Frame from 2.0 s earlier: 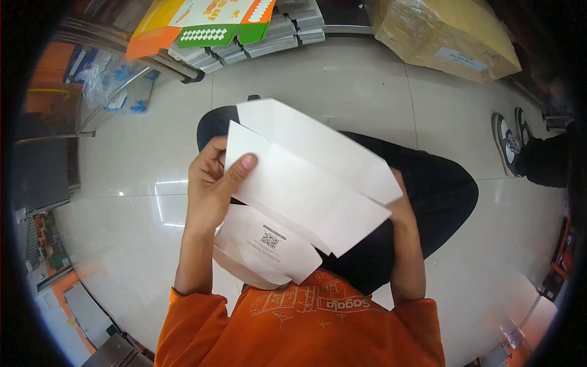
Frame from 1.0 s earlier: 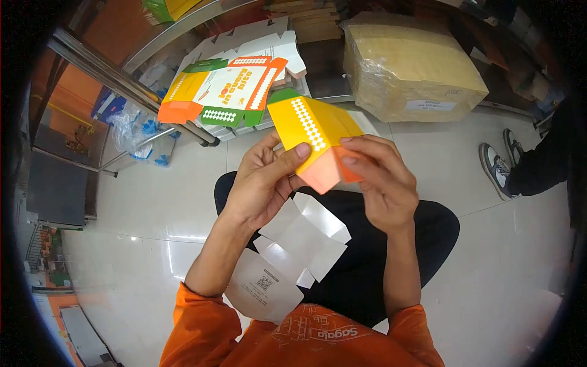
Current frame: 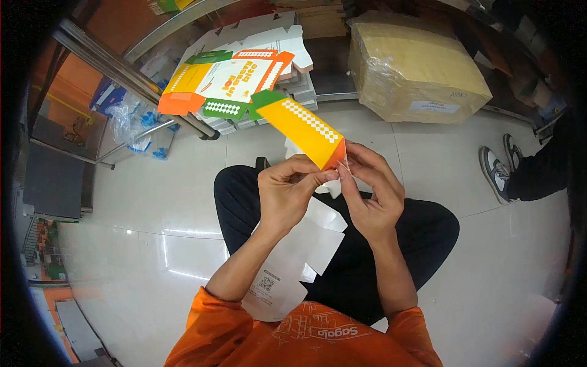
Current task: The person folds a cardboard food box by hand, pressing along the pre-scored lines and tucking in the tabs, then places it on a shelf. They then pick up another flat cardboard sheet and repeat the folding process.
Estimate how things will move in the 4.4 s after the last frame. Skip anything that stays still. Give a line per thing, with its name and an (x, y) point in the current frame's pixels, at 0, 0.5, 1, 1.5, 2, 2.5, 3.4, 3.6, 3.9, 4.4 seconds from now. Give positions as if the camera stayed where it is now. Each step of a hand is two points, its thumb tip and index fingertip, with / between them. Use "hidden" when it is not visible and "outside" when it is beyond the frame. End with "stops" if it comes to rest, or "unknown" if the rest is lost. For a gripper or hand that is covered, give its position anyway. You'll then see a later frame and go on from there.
printed cardboard food box: (310, 145) (313, 153) (308, 156) (311, 163) (315, 157) (315, 144) (338, 158) (335, 171) (335, 170) (323, 162)
left hand: (328, 169)/(328, 157) (331, 178)/(334, 168) (328, 176)/(331, 166) (326, 175)/(332, 164) (321, 167)/(324, 149) (336, 175)/(331, 160) (342, 188)/(346, 166) (346, 188)/(348, 182) (334, 175)/(334, 181) (331, 170)/(340, 173)
right hand: (341, 169)/(346, 161) (343, 175)/(347, 167) (346, 180)/(348, 170) (341, 185)/(347, 176) (340, 178)/(349, 171) (342, 181)/(359, 147) (340, 168)/(350, 133) (350, 164)/(352, 149) (347, 167)/(351, 175) (341, 167)/(348, 174)

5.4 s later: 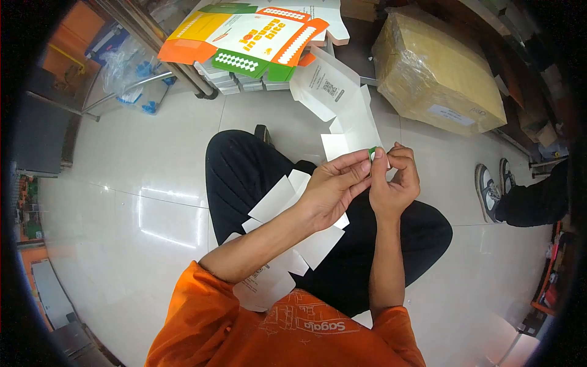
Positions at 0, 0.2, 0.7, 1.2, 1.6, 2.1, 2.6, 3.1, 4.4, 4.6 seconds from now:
printed cardboard food box: (350, 117) (347, 117) (347, 117) (345, 116) (347, 115) (345, 114) (347, 159) (341, 160) (332, 163) (332, 165)
left hand: (364, 160)/(371, 150) (363, 158)/(370, 148) (356, 154)/(364, 146) (355, 150)/(363, 142) (358, 150)/(365, 138) (348, 143)/(354, 133) (351, 158)/(361, 157) (341, 144)/(342, 139) (348, 161)/(347, 140) (347, 162)/(345, 142)
right hand: (376, 149)/(383, 161) (374, 150)/(382, 161) (370, 153)/(376, 158) (367, 155)/(372, 154) (367, 154)/(372, 154) (359, 154)/(363, 150) (368, 167)/(371, 142) (369, 164)/(368, 153) (375, 152)/(376, 146) (376, 152)/(379, 148)

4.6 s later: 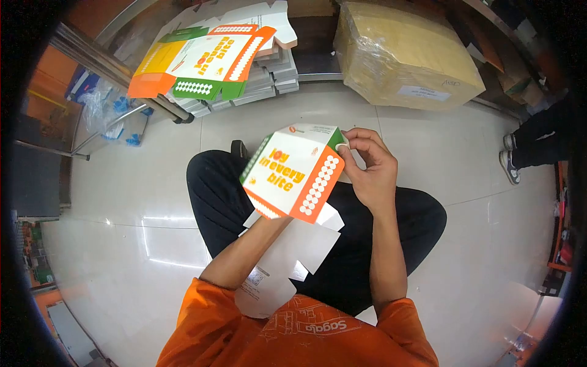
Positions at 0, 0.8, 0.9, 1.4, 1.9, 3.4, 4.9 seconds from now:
printed cardboard food box: (298, 169) (290, 172) (289, 171) (309, 164) (308, 150) (321, 155) (341, 165)
left hand: (311, 163)/(308, 144) (304, 168)/(301, 151) (304, 171)/(300, 153) (328, 171)/(327, 156) (312, 163)/(315, 131) (308, 130)/(317, 136) (365, 184)/(358, 153)
right hand: (340, 148)/(343, 143) (335, 158)/(332, 153) (332, 158)/(331, 152) (366, 158)/(349, 127) (325, 177)/(328, 150) (340, 176)/(338, 171) (352, 161)/(357, 145)

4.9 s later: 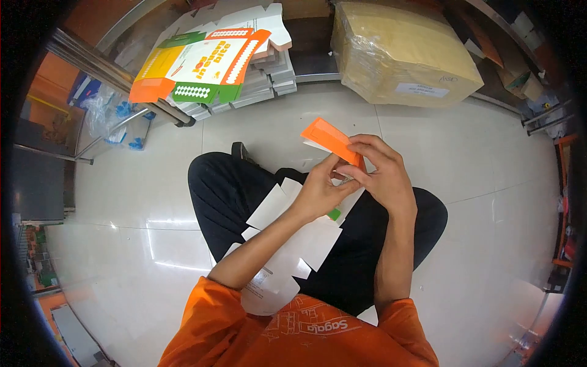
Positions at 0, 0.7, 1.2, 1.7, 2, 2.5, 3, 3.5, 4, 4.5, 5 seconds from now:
printed cardboard food box: (338, 163) (335, 144) (336, 145) (333, 143) (326, 151) (308, 150) (299, 135) (306, 135) (292, 131) (280, 134) (276, 141)
left hand: (362, 182)/(355, 152) (349, 150)/(351, 152) (342, 145)/(347, 144) (340, 145)/(346, 140) (335, 148)/(341, 143) (327, 132)/(336, 128) (325, 168)/(323, 141) (316, 161)/(317, 152) (314, 165)/(322, 151) (321, 164)/(322, 148) (322, 162)/(321, 147)
right hand: (349, 160)/(353, 144) (358, 151)/(359, 145) (349, 146)/(354, 142) (348, 146)/(351, 141) (350, 153)/(349, 146) (333, 159)/(338, 130) (333, 157)/(338, 121) (331, 152)/(336, 136) (326, 154)/(335, 128) (326, 153)/(332, 129) (328, 149)/(334, 129)

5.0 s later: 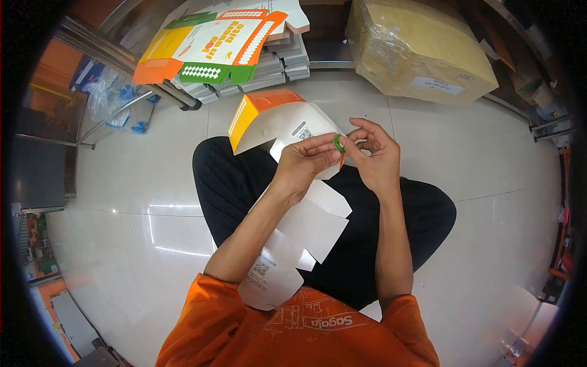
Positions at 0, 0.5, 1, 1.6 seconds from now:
right hand: (344, 139)/(350, 118) (343, 144)/(346, 124) (343, 146)/(345, 130) (340, 146)/(342, 143)

